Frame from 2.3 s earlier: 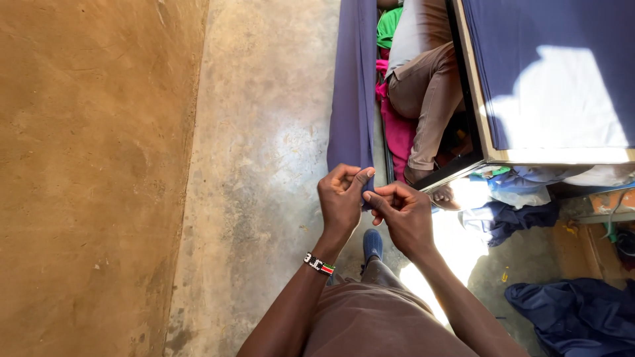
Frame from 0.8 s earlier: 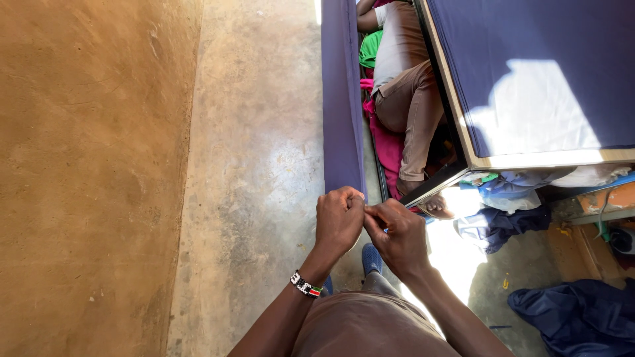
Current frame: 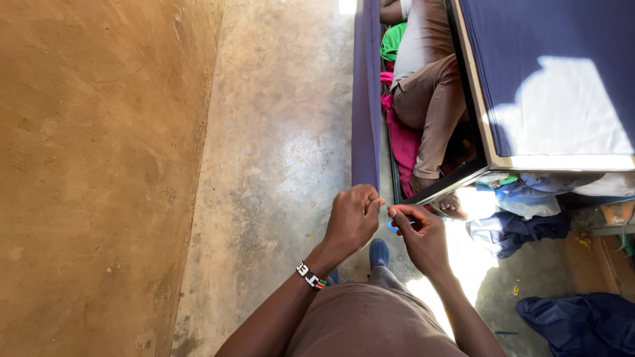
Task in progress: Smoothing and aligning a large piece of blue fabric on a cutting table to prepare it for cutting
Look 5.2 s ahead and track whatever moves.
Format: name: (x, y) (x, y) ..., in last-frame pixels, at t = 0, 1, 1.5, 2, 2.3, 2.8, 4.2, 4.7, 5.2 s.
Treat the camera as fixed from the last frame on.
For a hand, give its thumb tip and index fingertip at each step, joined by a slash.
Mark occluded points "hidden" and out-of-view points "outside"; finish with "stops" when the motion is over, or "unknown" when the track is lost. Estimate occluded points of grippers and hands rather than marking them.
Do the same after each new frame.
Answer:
large navy blue fabric: (366, 99) (360, 26) outside (517, 0) (620, 34) (633, 50) outside stops
right hand: (391, 210)/(389, 208) (396, 89)/(349, 106) (409, 107)/(409, 118) outside outside outside outside outside outside

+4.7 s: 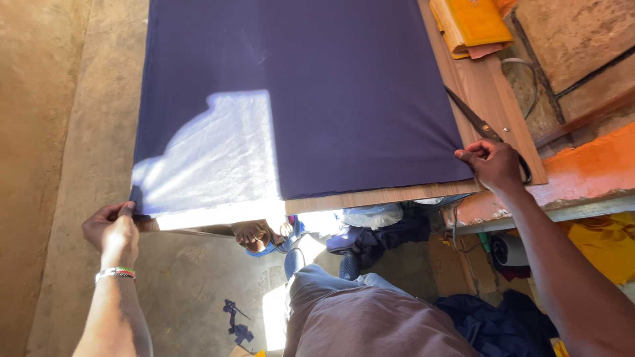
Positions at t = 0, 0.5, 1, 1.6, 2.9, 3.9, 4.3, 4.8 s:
large navy blue fabric: (293, 104) (297, 102) (294, 103) (298, 105) (297, 105) (296, 95) (295, 97) (308, 89)
left hand: (129, 202)/(129, 201) (130, 204)/(131, 204) (131, 205)/(131, 205) (131, 208)/(131, 208) (130, 209)/(131, 210) (283, 153)/(253, 123) (283, 158)/(256, 131) (279, 162)/(257, 140)
right hand: (456, 153)/(465, 154) (459, 151)/(467, 154) (460, 150)/(467, 152) (461, 151)/(468, 153) (464, 153)/(468, 158) (460, 160)/(470, 165) (476, 155)/(478, 158) (292, 195)/(281, 152)

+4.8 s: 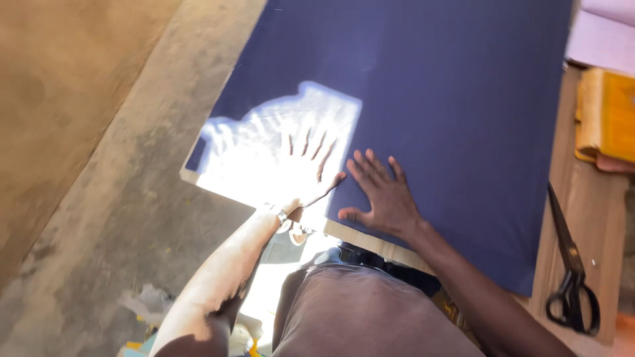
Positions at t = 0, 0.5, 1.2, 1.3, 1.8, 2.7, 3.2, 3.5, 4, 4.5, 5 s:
left hand: (344, 175)/(333, 142) (272, 137)/(241, 111) (266, 134)/(235, 110) (266, 137)/(236, 112) (468, 119)/(445, 77) (516, 121)/(498, 80) (506, 125)/(491, 85) (370, 91)/(345, 65) (259, 82)/(224, 81) (310, 94)/(279, 67) (367, 105)/(322, 81)
right hand: (342, 213)/(351, 165) (342, 218)/(347, 172) (487, 142)/(526, 125) (487, 141)/(526, 125) (489, 142)/(532, 122) (506, 123)/(551, 104) (469, 202)/(501, 172) (463, 206)/(492, 175) (462, 208)/(491, 174) (462, 205)/(492, 174) (477, 232)/(517, 205)

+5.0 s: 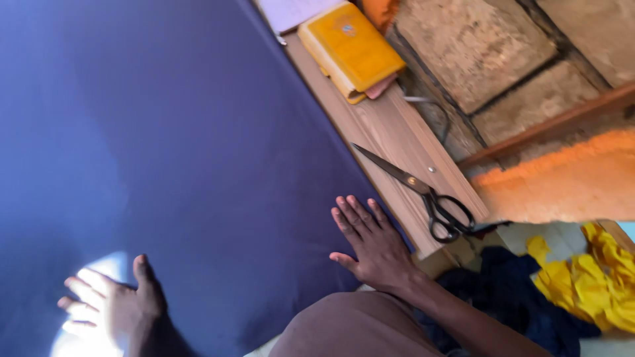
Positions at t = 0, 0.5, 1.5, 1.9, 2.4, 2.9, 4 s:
left hand: (139, 257)/(79, 275) (151, 251)/(85, 273) (368, 189)/(341, 148) (386, 189)/(375, 155) (383, 210)/(389, 204) (398, 212)/(391, 204) (410, 235)/(398, 218)
right hand: (330, 256)/(333, 208) (334, 252)/(339, 208) (353, 261)/(366, 216) (393, 238)/(395, 221) (411, 234)/(408, 228) (406, 239)/(408, 236) (429, 232)/(424, 228)

